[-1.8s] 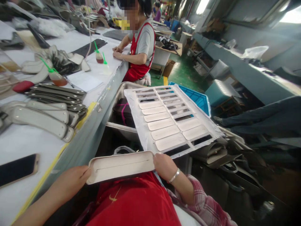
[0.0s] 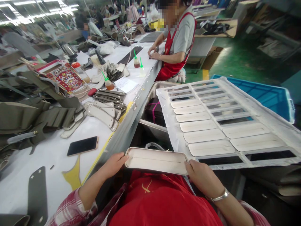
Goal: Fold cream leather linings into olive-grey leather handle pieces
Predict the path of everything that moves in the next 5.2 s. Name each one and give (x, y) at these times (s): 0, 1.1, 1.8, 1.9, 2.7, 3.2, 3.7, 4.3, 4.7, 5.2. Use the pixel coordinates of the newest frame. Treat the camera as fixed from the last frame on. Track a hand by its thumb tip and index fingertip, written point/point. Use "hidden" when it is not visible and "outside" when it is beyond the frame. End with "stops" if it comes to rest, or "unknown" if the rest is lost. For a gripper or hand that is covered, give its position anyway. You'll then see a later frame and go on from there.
olive-grey leather piece with cream lining: (157, 161) (157, 161) (158, 161) (152, 161) (149, 162) (149, 162) (149, 161) (154, 161) (154, 160) (155, 165)
left hand: (128, 154)/(125, 163) (128, 153)/(129, 158) (132, 154)/(131, 160) (132, 155)/(129, 161) (174, 176)/(180, 169) (179, 184)/(180, 170) (177, 184)/(179, 164) (129, 156)/(127, 158) (131, 155)/(129, 158) (168, 157)/(173, 152)

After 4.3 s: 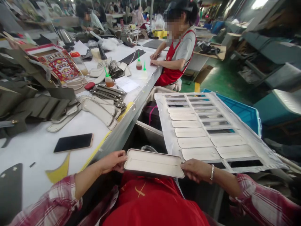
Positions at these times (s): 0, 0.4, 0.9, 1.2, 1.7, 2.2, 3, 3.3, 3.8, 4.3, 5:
olive-grey leather piece with cream lining: (154, 164) (153, 162) (155, 168) (158, 169) (154, 167) (153, 166) (150, 166) (150, 165) (150, 166) (150, 165) (157, 165)
left hand: (129, 157)/(125, 159) (131, 156)/(128, 159) (169, 161)/(172, 156) (171, 162)/(175, 164) (165, 164)/(171, 160) (154, 156)/(160, 157) (141, 157)/(154, 156) (140, 157)/(151, 155) (128, 156)/(140, 153) (128, 156)/(136, 154) (149, 167)/(153, 162)
right hand: (178, 165)/(186, 175) (177, 163)/(185, 173) (180, 161)/(177, 160) (180, 162)/(178, 163) (175, 160)/(178, 162) (173, 158)/(166, 156) (156, 155)/(151, 155) (151, 154)/(147, 156) (142, 153)/(140, 155) (134, 153)/(133, 156) (172, 162)/(167, 154)

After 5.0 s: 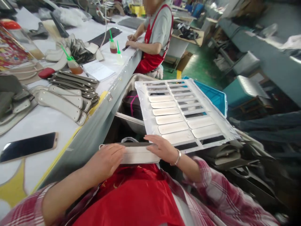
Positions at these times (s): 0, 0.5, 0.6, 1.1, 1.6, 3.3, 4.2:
olive-grey leather piece with cream lining: (131, 154) (127, 157) (127, 157) (127, 156) (126, 154) (127, 150) (126, 149)
left hand: (122, 158)/(127, 152) (140, 166)/(140, 166) (140, 166)/(140, 166) (141, 161)/(139, 163) (140, 160)/(139, 162) (131, 154)/(130, 157) (108, 157)/(108, 161)
right hand: (146, 149)/(142, 142) (155, 166)/(152, 166) (155, 166)/(152, 166) (153, 162)/(159, 160) (149, 159)/(147, 168) (134, 153)/(131, 163) (127, 152)/(124, 163)

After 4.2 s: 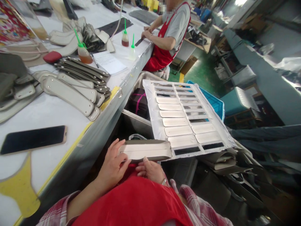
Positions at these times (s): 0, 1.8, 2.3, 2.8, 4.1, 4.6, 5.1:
olive-grey leather piece with cream lining: (143, 151) hidden (146, 164) (151, 170) hidden (149, 154) (150, 156)
yellow plastic scraper: (20, 186) (20, 186) (108, 160) (155, 145) hidden (167, 153) (165, 156)
left hand: (127, 159)/(126, 162) (81, 173)/(75, 165) unknown

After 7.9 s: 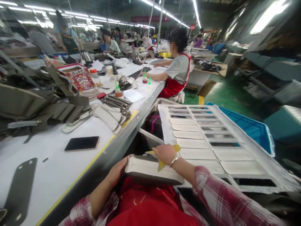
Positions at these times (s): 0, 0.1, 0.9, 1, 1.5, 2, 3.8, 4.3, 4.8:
yellow plastic scraper: (162, 158) (153, 155) (134, 146) (133, 146) (135, 147) (140, 149) (159, 154) (180, 186) outside
left hand: (129, 159)/(133, 156) (129, 159)/(134, 156) (126, 149)/(133, 157) (125, 150)/(132, 157) (126, 153)/(132, 160) (132, 151)/(136, 158) (140, 155)/(142, 155) (171, 187)/(169, 163) (175, 189)/(173, 161)
right hand: (154, 148)/(158, 153) (143, 147)/(149, 151) (125, 153)/(127, 153) (125, 154)/(127, 154) (126, 155)/(129, 155) (126, 154)/(132, 154) (143, 147)/(141, 147) unknown

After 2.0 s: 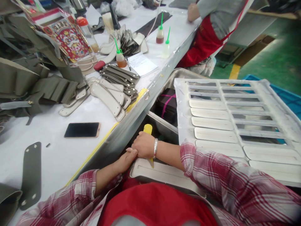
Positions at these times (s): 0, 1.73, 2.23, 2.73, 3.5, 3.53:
olive-grey leather piece with cream lining: (167, 176) (157, 190) (158, 180) (160, 180) (164, 179) (165, 179)
yellow plastic scraper: (147, 146) (174, 163) (200, 209) outside (222, 213) (220, 212)
left hand: (136, 150)/(142, 155) (146, 169)/(150, 162) (185, 203)/(185, 169) (190, 202)/(191, 167) (192, 195)/(198, 174) (192, 195)/(198, 174)
right hand: (128, 153)/(137, 151) (151, 151)/(148, 148) unknown

